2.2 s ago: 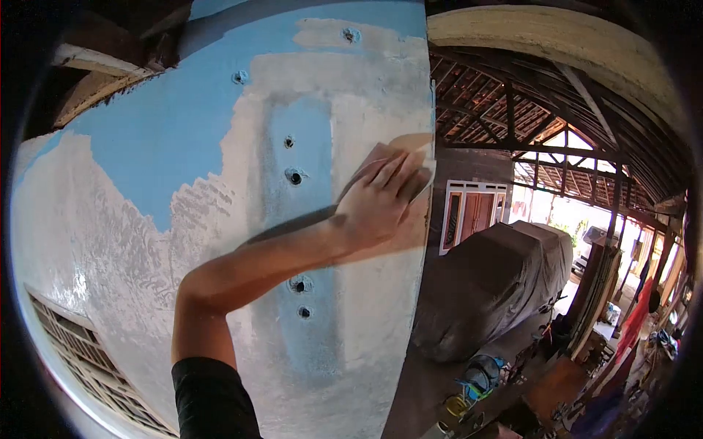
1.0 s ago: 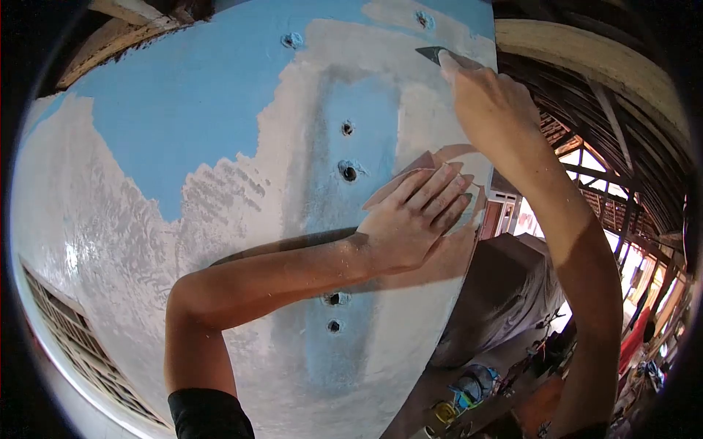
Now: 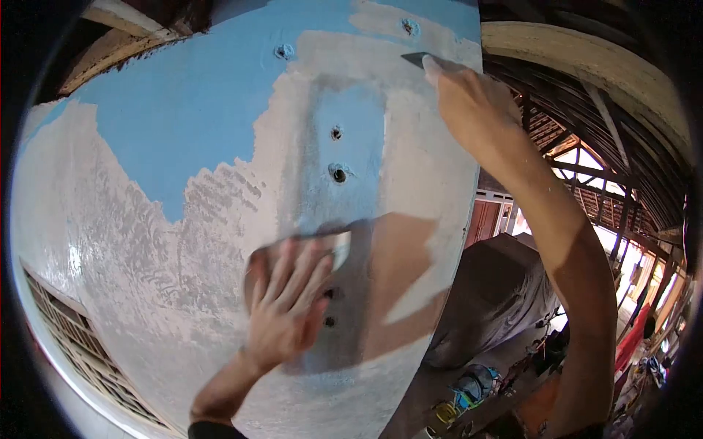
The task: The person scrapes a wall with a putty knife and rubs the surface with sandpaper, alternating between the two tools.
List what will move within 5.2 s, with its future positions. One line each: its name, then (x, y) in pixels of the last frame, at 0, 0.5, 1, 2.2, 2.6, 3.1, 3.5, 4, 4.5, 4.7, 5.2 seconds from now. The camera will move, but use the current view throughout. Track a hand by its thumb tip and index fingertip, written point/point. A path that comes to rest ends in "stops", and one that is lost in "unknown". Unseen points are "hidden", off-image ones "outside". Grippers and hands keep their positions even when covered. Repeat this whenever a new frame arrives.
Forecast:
metal putty knife: (429, 63) (426, 53) (424, 63) (415, 57) (411, 45) (401, 43) (398, 48) (396, 50) (391, 40) (389, 41) (377, 50)
reddish-brown sandpaper sheet: (299, 261) (224, 330) stops
left hand: (321, 301)/(323, 261) (257, 348)/(242, 318) stops
right hand: (453, 85)/(437, 63) (448, 75)/(436, 56) (452, 87)/(434, 64) (441, 83)/(424, 58) (439, 73)/(426, 57) (428, 70)/(414, 52) (429, 73)/(414, 55) (429, 79)/(407, 49) (419, 68)/(402, 46) (416, 67)/(400, 44) (399, 76)/(393, 55)

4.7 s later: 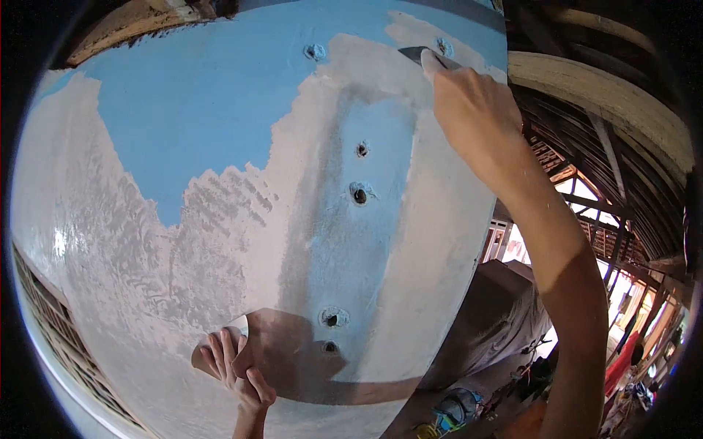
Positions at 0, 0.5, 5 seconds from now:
metal putty knife: (428, 58) (415, 66) hidden
right hand: (454, 90)/(438, 64) (435, 97)/(431, 74) unknown

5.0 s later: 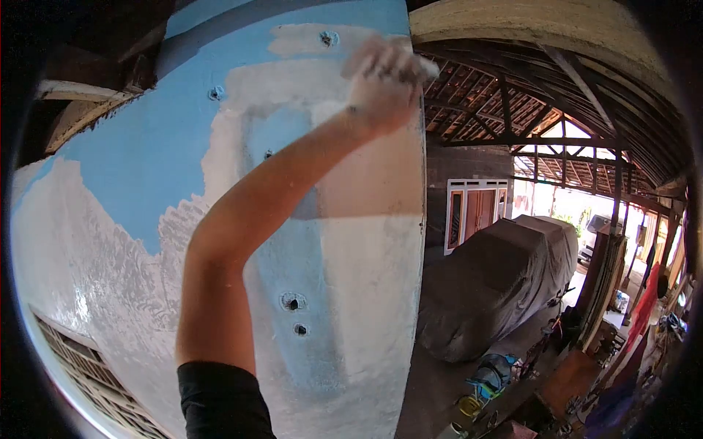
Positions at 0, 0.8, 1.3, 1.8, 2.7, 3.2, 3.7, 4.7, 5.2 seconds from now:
metal putty knife: hidden hidden hidden (339, 140) (263, 72) (262, 74) (267, 73) (267, 70) (271, 65)
reddish-brown sandpaper sheet: hidden hidden (205, 374) (211, 347) (210, 348) (197, 350) (268, 360) (278, 165) (289, 142)

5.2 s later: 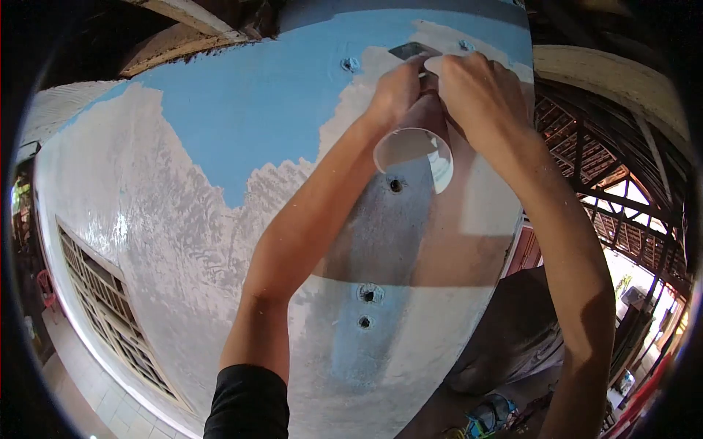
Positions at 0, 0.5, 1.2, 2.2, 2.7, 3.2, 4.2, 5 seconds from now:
metal putty knife: (423, 57) (421, 54) (411, 61) (427, 54) (434, 52) (437, 53) hidden hidden
reddish-brown sandpaper sheet: (417, 137) (429, 125) (411, 135) (412, 122) (435, 116) (328, 328) (283, 378) (281, 382)
left hand: (423, 70)/(433, 65) (436, 86)/(428, 68) (426, 85)/(422, 69) (436, 81)/(435, 63) (447, 87)/(442, 77) (373, 254)/(366, 269) (286, 330)/(292, 346) (281, 331)/(288, 349)
right hand: (453, 88)/(451, 84) (455, 82)/(451, 75) (441, 84)/(437, 74) (443, 92)/(441, 82) (463, 73)/(457, 64) (467, 74)/(468, 77) (437, 54)/(443, 49) (449, 68)/(445, 66)

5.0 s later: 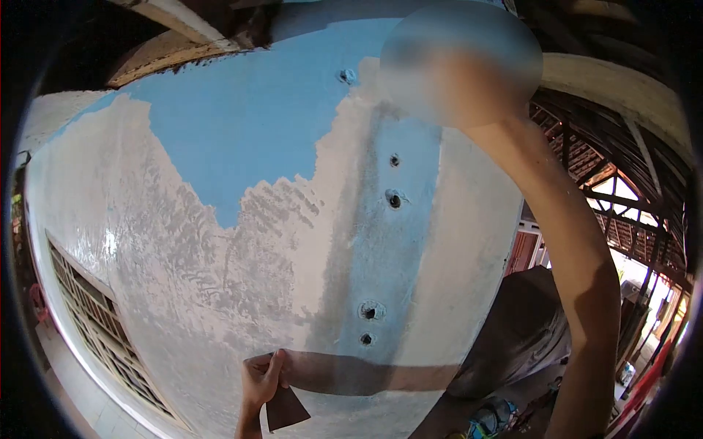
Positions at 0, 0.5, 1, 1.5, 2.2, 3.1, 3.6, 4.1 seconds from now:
metal putty knife: hidden (415, 61) (413, 60) (406, 53) (408, 45) (422, 48) (424, 41) (428, 28)
right hand: (449, 80)/(445, 77) (440, 71)/(439, 73) (444, 73)/(442, 74) (423, 59)/(427, 56) (429, 58)/(432, 59) (445, 60)/(448, 63) (446, 55)/(446, 55) (455, 47)/(450, 45)

